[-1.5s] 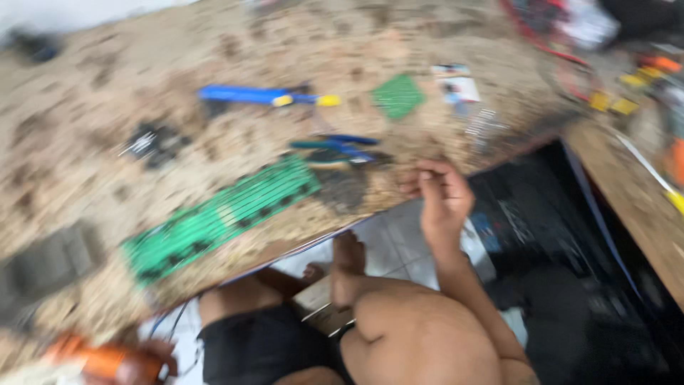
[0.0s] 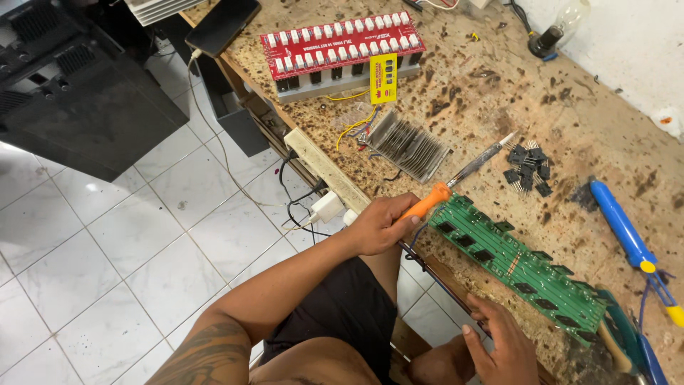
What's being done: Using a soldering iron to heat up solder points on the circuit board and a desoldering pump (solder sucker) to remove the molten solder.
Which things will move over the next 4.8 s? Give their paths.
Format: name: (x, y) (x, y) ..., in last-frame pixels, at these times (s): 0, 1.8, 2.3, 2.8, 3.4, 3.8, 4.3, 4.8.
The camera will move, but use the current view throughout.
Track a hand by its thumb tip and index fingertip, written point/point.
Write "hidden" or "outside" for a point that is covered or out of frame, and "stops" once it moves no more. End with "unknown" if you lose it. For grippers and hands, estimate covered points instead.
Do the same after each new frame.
orange-handled soldering iron: (439, 194) hidden hidden (526, 270) (536, 324) (592, 342) outside (675, 334)
blue solder spool with yellow label: hidden hidden hidden outside (467, 308) (465, 272) (362, 224) (389, 202)
thin strand of solder wire: hidden hidden hidden hidden hidden hidden (521, 286) (534, 295)

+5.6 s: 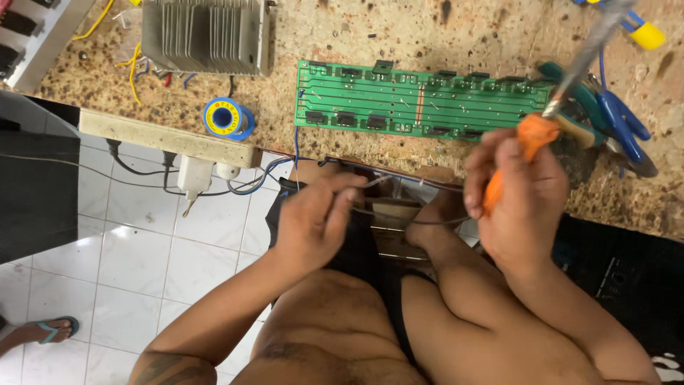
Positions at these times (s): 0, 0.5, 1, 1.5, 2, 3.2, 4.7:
orange-handled soldering iron: (538, 132) (582, 122) (587, 125) (576, 124) (567, 115) (478, 225) (421, 220)
thin strand of solder wire: (367, 185) (375, 120) (376, 115) (382, 105) (372, 123) (343, 160) (346, 155)
left hand: (353, 190)/(362, 184) (364, 125)/(365, 113) (381, 121)/(375, 116) (379, 110)/(379, 102) (343, 135)/(359, 117) (338, 163)/(333, 169) (353, 151)/(344, 157)
right hand: (502, 144)/(482, 142) (543, 135)/(528, 122) (548, 138)/(531, 122) (577, 150)/(540, 102) (543, 176)/(536, 153) (463, 273)/(467, 250) (426, 264)/(425, 249)

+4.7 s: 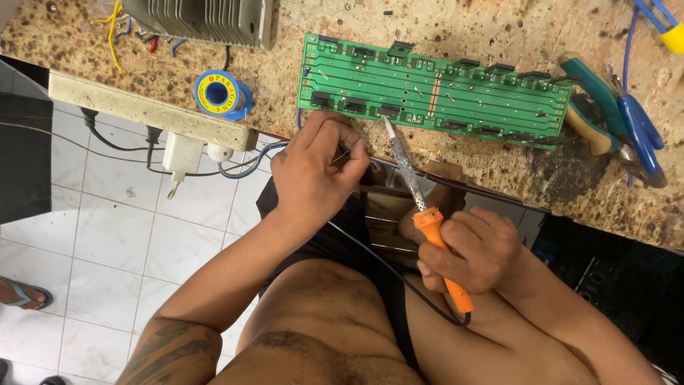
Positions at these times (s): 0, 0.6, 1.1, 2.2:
orange-handled soldering iron: (427, 220) (426, 220) (425, 218) (492, 162)
thin strand of solder wire: (353, 145) (358, 140) (360, 137) (318, 117)
left hand: (360, 142)/(350, 148) (365, 137)/(354, 141) (366, 133)/(356, 138) (310, 122)/(307, 130)
right hand: (431, 267)/(429, 251) (427, 266)/(427, 249) (428, 264)/(427, 249) (437, 207)/(462, 194)

